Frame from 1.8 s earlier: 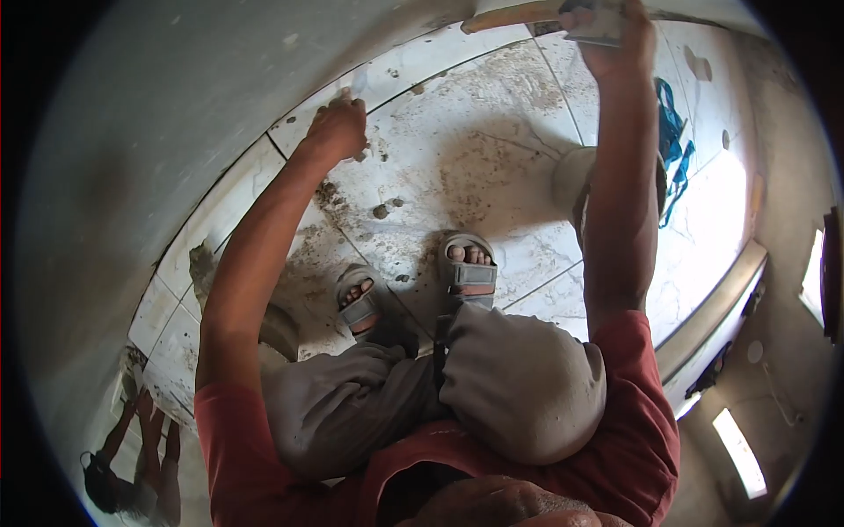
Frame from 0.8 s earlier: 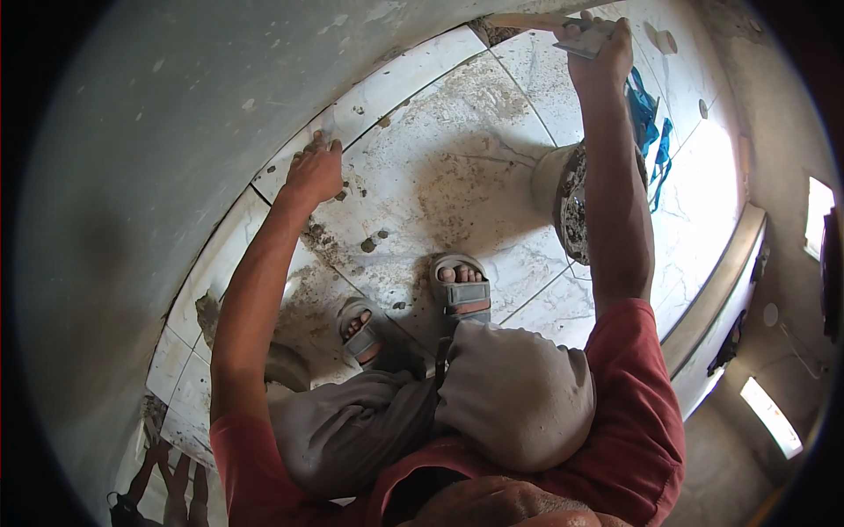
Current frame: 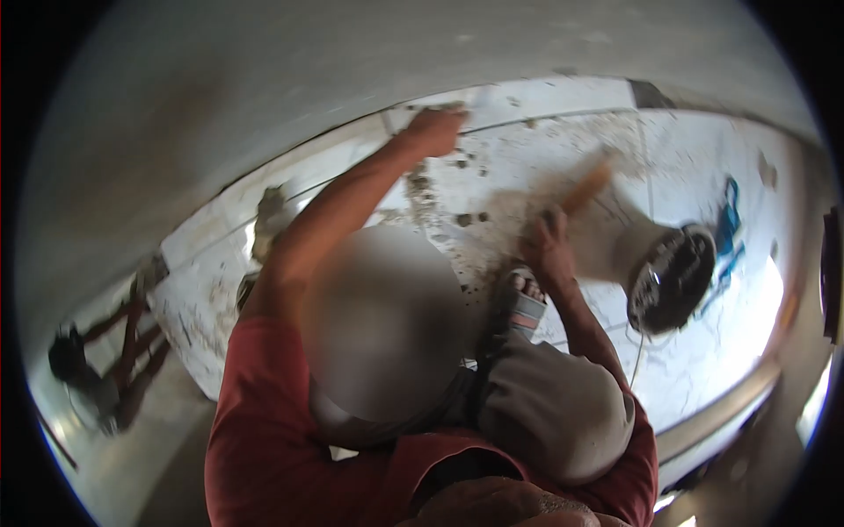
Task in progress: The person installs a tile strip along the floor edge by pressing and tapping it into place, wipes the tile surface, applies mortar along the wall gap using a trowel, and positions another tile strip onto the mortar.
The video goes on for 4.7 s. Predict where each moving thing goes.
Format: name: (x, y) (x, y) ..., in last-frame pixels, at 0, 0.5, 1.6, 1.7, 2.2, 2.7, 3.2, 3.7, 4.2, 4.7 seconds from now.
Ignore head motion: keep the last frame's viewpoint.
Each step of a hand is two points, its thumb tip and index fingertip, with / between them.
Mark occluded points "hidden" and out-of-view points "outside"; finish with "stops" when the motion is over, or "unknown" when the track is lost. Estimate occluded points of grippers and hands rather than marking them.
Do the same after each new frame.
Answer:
wooden-handled hatchet: (578, 195) (574, 193) (589, 207) (589, 207) (591, 207) (593, 209) (592, 206) (611, 214) stops
dirty yellow sponge: (270, 217) (270, 217) (340, 157) (359, 146) (393, 138) (388, 125) (448, 157) (413, 160) (397, 122) (491, 101)
left hand: (445, 131)/(466, 113) (427, 179)/(419, 177) (335, 172)/(319, 143) (358, 156)/(342, 135) (383, 144)/(384, 139) (382, 138)/(376, 125) (445, 145)/(436, 139) (414, 144)/(384, 139) (406, 272)/(409, 230) (502, 440)/(517, 362)
right hand: (525, 239)/(536, 217) (536, 236)/(548, 209) (544, 236)/(556, 218) (546, 238)/(558, 220) (544, 236)/(558, 221) (544, 237)/(559, 221) (543, 235)/(559, 219) (457, 206)/(457, 172) (385, 170)/(380, 135) (496, 134)/(491, 109)

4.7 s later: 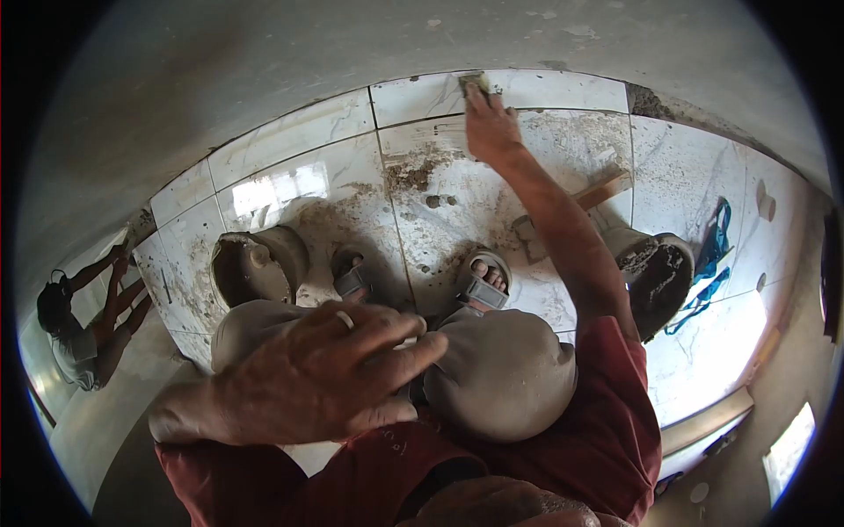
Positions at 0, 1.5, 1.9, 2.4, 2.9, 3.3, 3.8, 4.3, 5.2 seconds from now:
dirty yellow sponge: (475, 87) (618, 95) (553, 115) (645, 153) (492, 108) (413, 122) (498, 113) (608, 117) (596, 147)
left hand: (406, 417)/(428, 342) (335, 383)/(355, 331) (364, 369)/(390, 309) (338, 378)/(353, 323) (342, 381)/(366, 326) (337, 371)/(360, 323) (334, 372)/(352, 323) (337, 378)/(350, 321) (331, 381)/(351, 337)
right hand: (474, 120)/(473, 96) (610, 112)/(607, 91) (546, 139)/(538, 115) (649, 134)/(643, 109) (481, 139)/(470, 111) (397, 156)/(389, 139) (478, 135)/(475, 125) (596, 136)/(588, 123) (604, 143)/(601, 108)

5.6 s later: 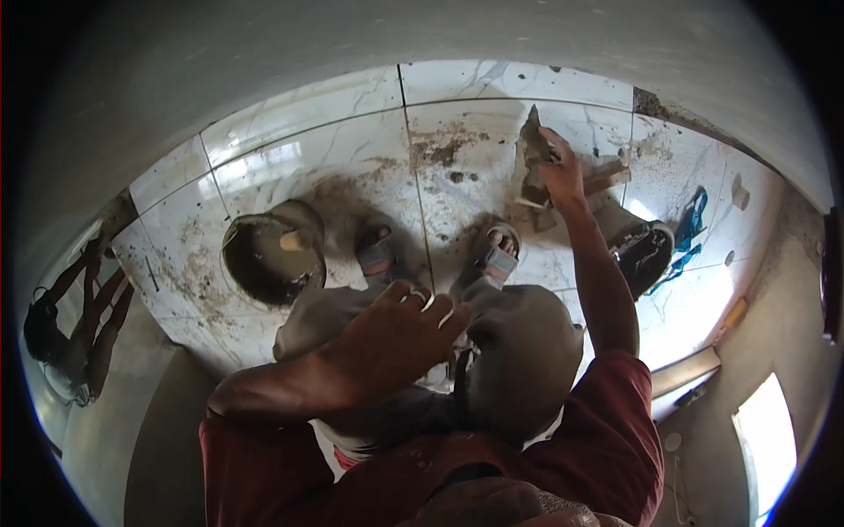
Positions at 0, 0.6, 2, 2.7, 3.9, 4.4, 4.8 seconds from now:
dirty yellow sponge: (533, 158) (519, 174) stops
long white tile strip: hidden hidden (666, 267) (666, 267) (708, 310) (759, 280) (745, 254)
blue bag with straps: (690, 231) (690, 231) (690, 231) (690, 231) (740, 246) stops
left hand: (443, 345)/(460, 307) (448, 399)/(443, 383) (505, 520)/(490, 512) (679, 405)/(670, 393) (759, 284)/(752, 271) (751, 293)/(754, 274) (731, 246)/(749, 224)
right hand: (547, 160)/(544, 128) (545, 275)/(548, 256) (663, 432)/(661, 422) (728, 370)/(724, 362) (743, 327)/(739, 320) (778, 320)/(776, 308) (780, 281)/(777, 266)

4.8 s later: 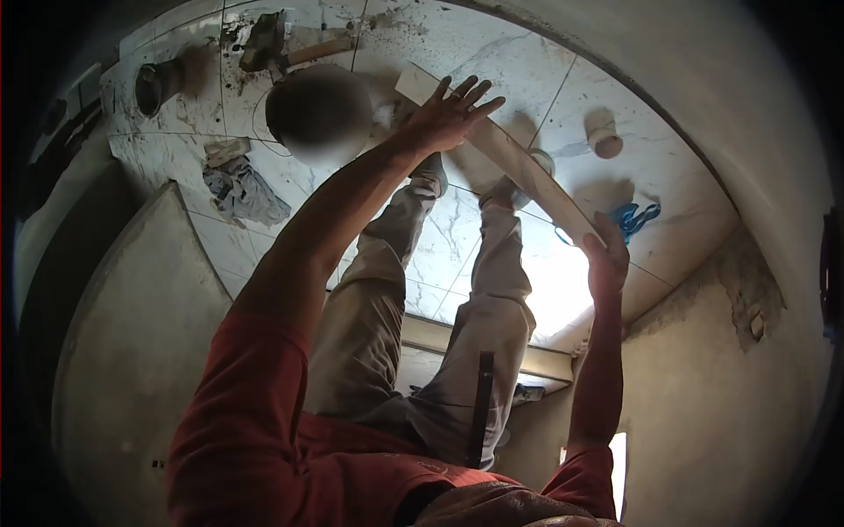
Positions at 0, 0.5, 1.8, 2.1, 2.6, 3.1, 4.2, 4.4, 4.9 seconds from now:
long white tile strip: (508, 155) (480, 76) (526, 99) (518, 101) (503, 96) stops
wooden-handled trowel: hidden hidden hidden hidden hidden hidden hidden (153, 84) (143, 106)
left hand: (462, 124)/(499, 97) (450, 74)/(465, 53) (439, 90)/(446, 61) (258, 99)/(239, 92) (250, 131)/(267, 114) (260, 134)/(272, 118) (240, 111)/(228, 115) stops
right hand: (588, 235)/(596, 213) (569, 105)/(570, 98) (586, 147)/(594, 128) (591, 150)/(602, 133) (559, 103)/(558, 84) (353, 80)/(347, 66) (149, 86)/(144, 69) (140, 82)/(147, 65) (141, 102)/(137, 103)

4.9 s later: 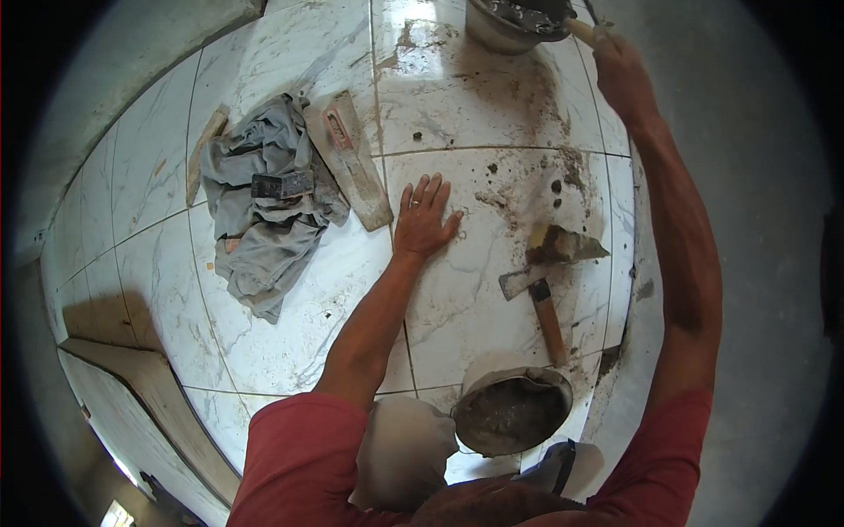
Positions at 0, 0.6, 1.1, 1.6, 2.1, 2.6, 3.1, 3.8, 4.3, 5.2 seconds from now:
wooden-handled trowel: (570, 25) (693, 372) (596, 440) (610, 403) (621, 400) (619, 409) (618, 403) (611, 391) (612, 403) (598, 423)
left hand: (458, 211)/(447, 181) (461, 211)/(453, 185) (403, 333)/(394, 308) (406, 388)/(407, 356) (414, 397)/(399, 362) stops
right hand: (602, 44)/(598, 30) (678, 398)/(698, 377) (581, 459)/(597, 451) (592, 435)/(607, 421) (613, 427)/(615, 420) (607, 443)/(617, 431) (610, 437)/(617, 423) (591, 422)/(609, 407) (598, 435)/(611, 418) (578, 452)/(592, 442)

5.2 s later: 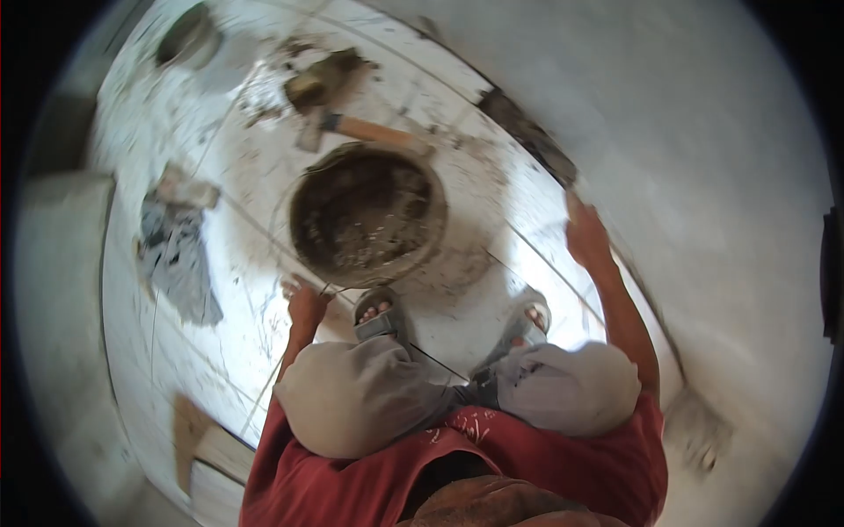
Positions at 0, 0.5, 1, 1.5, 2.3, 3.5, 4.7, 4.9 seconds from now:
wooden-handled trowel: (561, 171) (586, 208) (410, 174) (380, 204) (378, 226) (395, 248) (615, 236) (632, 265)
left hand: (332, 296)/(291, 276) (290, 271)/(287, 265) (272, 231)/(293, 208) (267, 235)/(298, 213) (268, 235)/(297, 213) (267, 236)/(294, 215) (279, 238)/(301, 224) (280, 237)/(302, 223)
right hand: (570, 221)/(574, 195) (586, 254)/(590, 240) (495, 208)/(469, 179) (427, 235)/(405, 212) (428, 256)/(409, 228) (397, 254)/(412, 241) (647, 258)/(635, 261) (658, 287)/(644, 288)

